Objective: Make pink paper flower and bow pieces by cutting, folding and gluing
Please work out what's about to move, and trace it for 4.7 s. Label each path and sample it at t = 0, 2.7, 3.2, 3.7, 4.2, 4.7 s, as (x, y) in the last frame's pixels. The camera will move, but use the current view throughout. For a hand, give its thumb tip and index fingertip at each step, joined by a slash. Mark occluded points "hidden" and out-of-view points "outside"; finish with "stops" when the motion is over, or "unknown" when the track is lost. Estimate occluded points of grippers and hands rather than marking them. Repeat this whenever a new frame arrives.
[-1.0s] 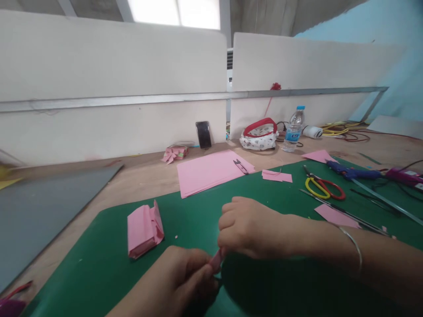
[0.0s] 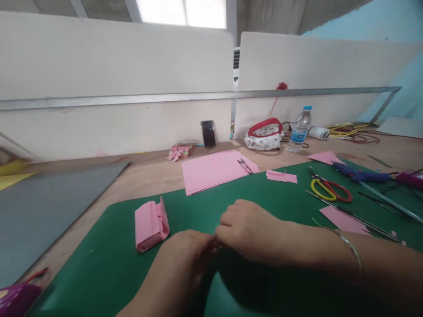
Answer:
blue hot glue gun: (355, 174) (272, 222) (269, 231) (266, 240) (263, 250) (263, 252)
right hand: (230, 237)/(230, 242) (275, 243)/(275, 248) unknown

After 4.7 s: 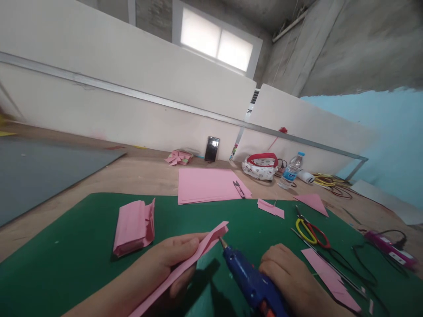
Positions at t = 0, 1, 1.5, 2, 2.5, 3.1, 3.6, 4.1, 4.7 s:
long folded pink paper strip: (183, 268) (184, 267) (192, 264) (200, 261) (197, 282) (204, 271) (211, 282) (210, 276) (212, 247)
blue hot glue gun: (253, 282) (261, 273) (343, 207) (331, 216) stops
right hand: (263, 276)/(265, 286) (271, 276)/(269, 279) (350, 211)/(345, 205) (279, 212)/(270, 197) (228, 253)/(226, 258) (229, 263)/(227, 265) (221, 277)/(225, 281) (228, 271)/(228, 274) (248, 227)/(249, 232)

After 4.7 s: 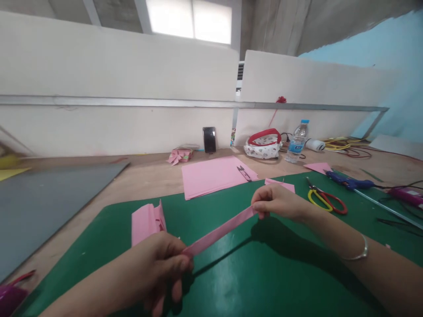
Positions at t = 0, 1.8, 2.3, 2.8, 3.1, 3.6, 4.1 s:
long folded pink paper strip: (218, 233) (222, 242) (219, 237) (222, 241) stops
blue hot glue gun: (347, 181) (347, 181) (344, 181) (328, 169) (265, 227) (252, 223) (247, 221)
left hand: (194, 258)/(184, 280) (217, 245)/(213, 259) (212, 248)/(216, 259) (211, 255)/(219, 263) (205, 264)/(222, 249) (211, 264)/(224, 247) (208, 265)/(225, 244)
right hand: (251, 208)/(254, 213) (340, 160)/(333, 163) (360, 175)/(360, 179) (317, 186)/(309, 188) (275, 258)/(266, 244) (256, 242)/(263, 239) (253, 239)/(254, 232)

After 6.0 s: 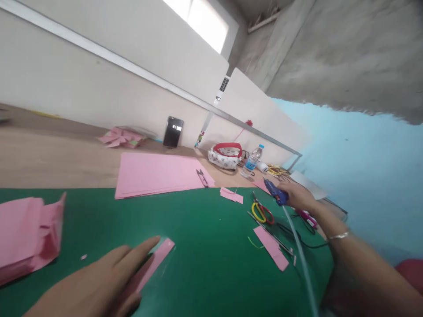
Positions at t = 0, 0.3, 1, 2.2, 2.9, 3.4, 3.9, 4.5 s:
long folded pink paper strip: hidden (148, 276) (123, 210) (170, 211) (175, 217) (171, 219) hidden hidden
folded pink paper pouch: (28, 236) (28, 236) (28, 236) (97, 270) (108, 259) (116, 251) (128, 250) (134, 256)
blue hot glue gun: (276, 192) (281, 207) stops
right hand: (277, 201)/(279, 200) (256, 200)/(252, 202) (137, 212)/(123, 228) (169, 218)/(181, 218) (176, 218)/(187, 220) (169, 224)/(182, 224) (174, 224)/(172, 227) (171, 233)/(166, 231)

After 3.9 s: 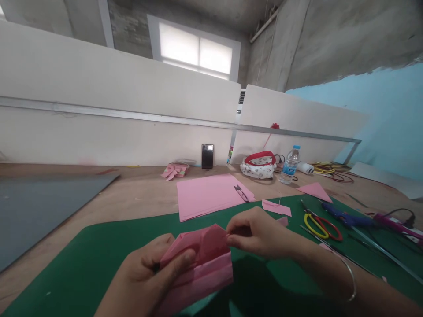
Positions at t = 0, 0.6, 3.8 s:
folded pink paper pouch: (200, 264) (204, 269) (206, 279)
left hand: (198, 248)/(185, 280) (202, 258)/(190, 285) unknown
right hand: (227, 242)/(226, 245) (227, 250)/(222, 248) (211, 279)/(207, 273)

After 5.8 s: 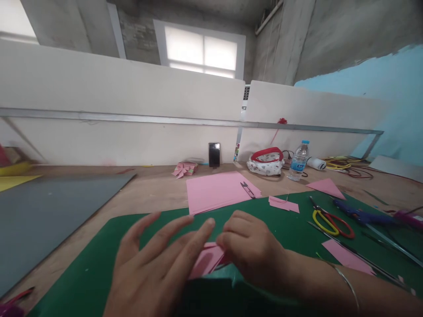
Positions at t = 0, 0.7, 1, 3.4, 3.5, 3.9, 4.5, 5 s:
long folded pink paper strip: hidden hidden hidden hidden hidden (196, 239) (192, 264) (198, 265)
folded pink paper pouch: (208, 260) (202, 250) (204, 243) hidden hidden (196, 300) outside outside
yellow and red handled scissors: (329, 220) (329, 220) (329, 220) (329, 220) (329, 220) (322, 217) (261, 260) (249, 298)
left hand: (193, 255)/(208, 229) (188, 229)/(188, 246) (183, 241)/(190, 242) unknown
right hand: (223, 241)/(223, 254) (222, 233)/(212, 238) (223, 228)/(214, 232) unknown

